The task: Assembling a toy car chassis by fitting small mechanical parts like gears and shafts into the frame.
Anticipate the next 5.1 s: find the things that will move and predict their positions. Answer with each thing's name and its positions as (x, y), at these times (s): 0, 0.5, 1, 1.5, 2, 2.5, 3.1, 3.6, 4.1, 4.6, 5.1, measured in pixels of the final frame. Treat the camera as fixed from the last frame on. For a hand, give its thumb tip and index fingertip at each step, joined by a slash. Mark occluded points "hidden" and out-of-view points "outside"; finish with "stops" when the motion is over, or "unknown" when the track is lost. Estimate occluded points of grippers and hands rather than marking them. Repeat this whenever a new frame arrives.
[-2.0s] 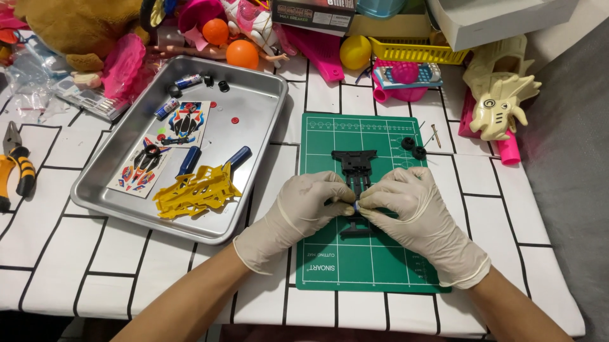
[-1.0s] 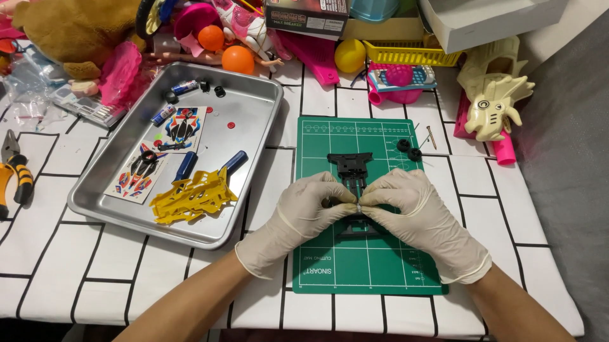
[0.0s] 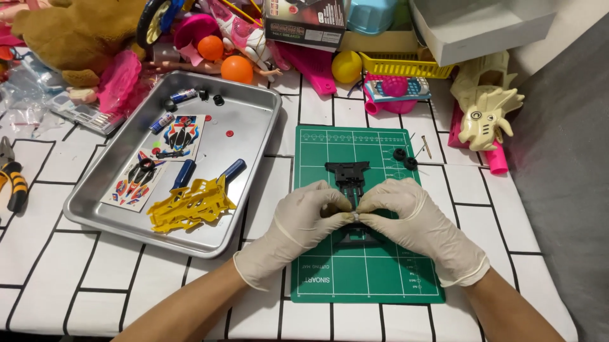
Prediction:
left hand: (351, 214)/(349, 207) (340, 204)/(339, 193) (338, 208)/(339, 197) stops
right hand: (358, 215)/(356, 214) (348, 218)/(351, 210) (345, 214)/(356, 217) (346, 217)/(354, 216) (347, 217)/(357, 216) (353, 208)/(351, 203) (351, 218)/(344, 192) (351, 218)/(337, 197) (350, 220)/(335, 197) (350, 220)/(332, 195) (355, 212)/(342, 186)

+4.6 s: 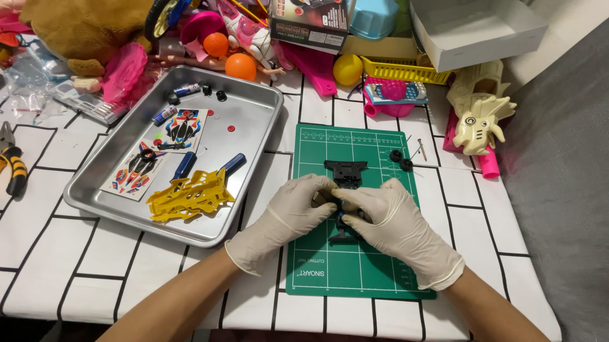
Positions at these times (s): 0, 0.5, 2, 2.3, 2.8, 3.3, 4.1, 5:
right hand: (346, 218)/(330, 193) (352, 210)/(340, 184) (348, 215)/(341, 197) (349, 214)/(341, 198) (355, 216)/(346, 196) (357, 209)/(349, 192) (366, 211)/(358, 192) (368, 199)/(359, 189)

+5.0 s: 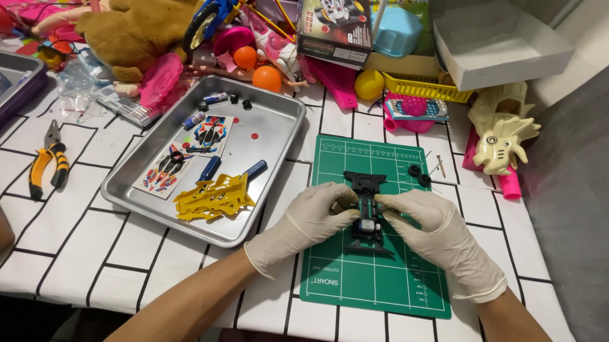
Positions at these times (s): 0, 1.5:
left hand: (357, 214)/(356, 201) (236, 94)/(244, 93)
right hand: (385, 212)/(377, 201) (452, 179)/(466, 176)

